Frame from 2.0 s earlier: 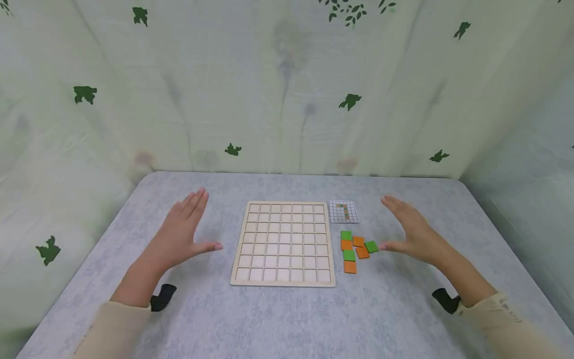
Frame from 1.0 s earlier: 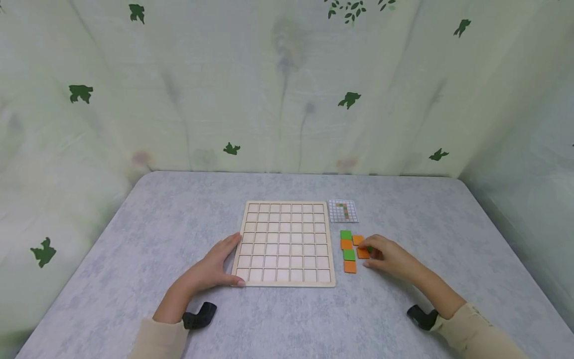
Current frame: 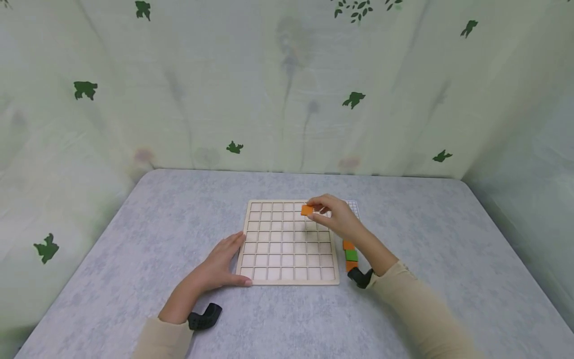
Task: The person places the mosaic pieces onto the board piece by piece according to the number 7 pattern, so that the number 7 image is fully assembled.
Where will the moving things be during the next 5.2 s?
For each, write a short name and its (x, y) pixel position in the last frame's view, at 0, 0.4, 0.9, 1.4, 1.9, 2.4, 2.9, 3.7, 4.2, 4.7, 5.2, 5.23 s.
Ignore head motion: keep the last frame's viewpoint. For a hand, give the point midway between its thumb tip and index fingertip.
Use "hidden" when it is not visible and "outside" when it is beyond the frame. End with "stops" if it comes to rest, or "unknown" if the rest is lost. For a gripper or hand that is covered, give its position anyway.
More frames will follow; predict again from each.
orange square tile: (307, 210) (283, 209) (277, 216) stops
green square tile: (376, 247) (376, 247) (376, 247) (376, 247) (376, 247) (376, 247) (376, 248) (334, 211) (294, 205) (289, 215) stops
right hand: (299, 211) (276, 207) (269, 217) (279, 201) (329, 211) (356, 239) (366, 249) (325, 211) (287, 206) (280, 215) (283, 209) (285, 208)

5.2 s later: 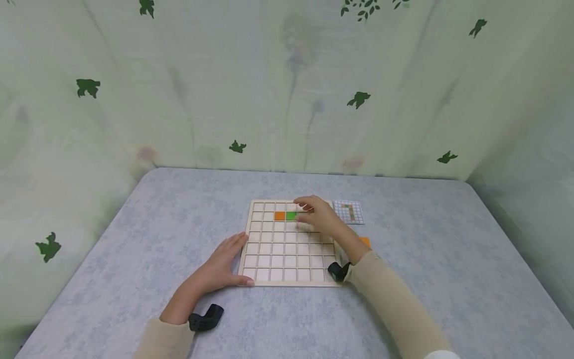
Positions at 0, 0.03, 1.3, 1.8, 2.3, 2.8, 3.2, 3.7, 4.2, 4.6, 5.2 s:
orange square tile: (366, 242) (366, 242) (364, 243) (344, 215) (308, 202) (303, 215) stops
green square tile: (352, 236) (352, 236) (352, 236) (352, 236) (352, 236) (352, 236) (352, 236) (352, 236) (352, 236) (350, 235) (341, 222)
right hand: (286, 209) (288, 209) (356, 243) (336, 217) (301, 204) (294, 216) (297, 209) (332, 216) (345, 235) (342, 235) (330, 223)

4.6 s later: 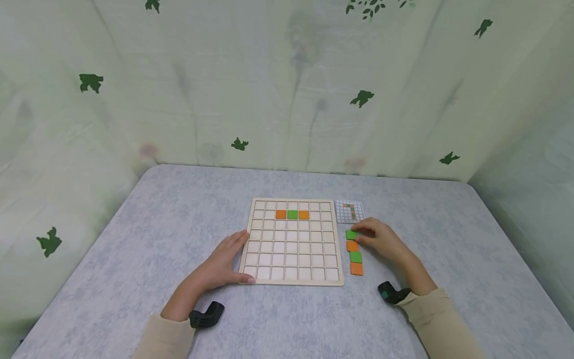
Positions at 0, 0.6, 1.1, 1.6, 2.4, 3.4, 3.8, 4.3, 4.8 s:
green square tile: (352, 234) (342, 221) (307, 211) (304, 224) stops
orange square tile: (352, 245) (352, 245) (352, 245) (352, 245) (352, 245) (352, 245) (348, 238) (313, 231) (304, 235)
right hand: (344, 234) (332, 222) (298, 212) (294, 224) (323, 218) (341, 244) (337, 238) (304, 231) (295, 235)

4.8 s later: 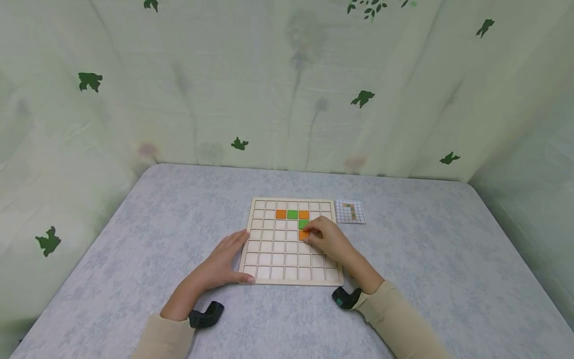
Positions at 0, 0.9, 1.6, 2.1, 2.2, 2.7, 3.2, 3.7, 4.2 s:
green square tile: (355, 260) (355, 260) (356, 259) (354, 256) (351, 252) (316, 244) (306, 246) stops
right hand: (294, 235) (336, 241) (346, 259) (343, 257) (341, 252) (306, 244) (296, 246) (299, 243) (334, 253)

